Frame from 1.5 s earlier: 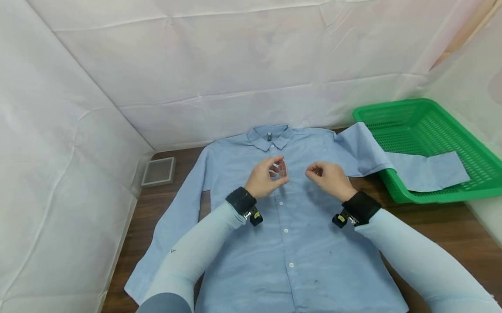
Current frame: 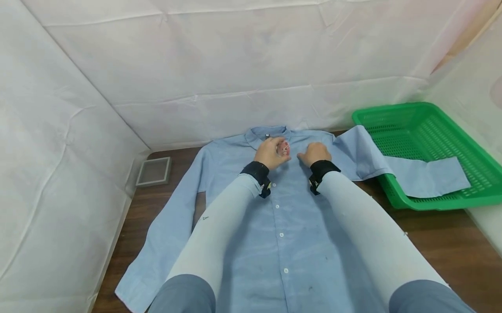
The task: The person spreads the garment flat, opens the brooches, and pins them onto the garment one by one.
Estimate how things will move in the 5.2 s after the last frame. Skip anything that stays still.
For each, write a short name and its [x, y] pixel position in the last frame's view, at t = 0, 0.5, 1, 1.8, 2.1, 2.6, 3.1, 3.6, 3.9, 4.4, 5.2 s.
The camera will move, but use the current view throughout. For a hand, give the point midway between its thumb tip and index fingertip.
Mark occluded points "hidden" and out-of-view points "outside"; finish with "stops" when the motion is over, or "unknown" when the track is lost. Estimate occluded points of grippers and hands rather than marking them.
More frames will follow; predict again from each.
round pink and white brooch: [284, 149] [286, 150] [290, 151] [280, 153] [278, 154] [282, 151] [291, 152] [290, 149] [296, 150] [299, 153] [303, 155]
left hand: [287, 148] [289, 149] [293, 149] [282, 152] [281, 152] [284, 150] [294, 150] [296, 148] [301, 148] [302, 151] [304, 154]

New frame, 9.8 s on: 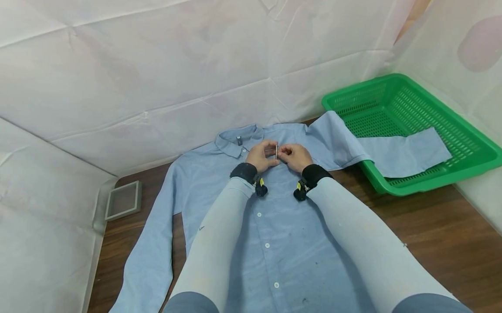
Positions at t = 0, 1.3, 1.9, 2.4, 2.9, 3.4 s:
left hand: [278, 152] [258, 164] [237, 179] stops
right hand: [277, 153] [285, 153] [287, 159] [286, 156] [278, 157] unknown

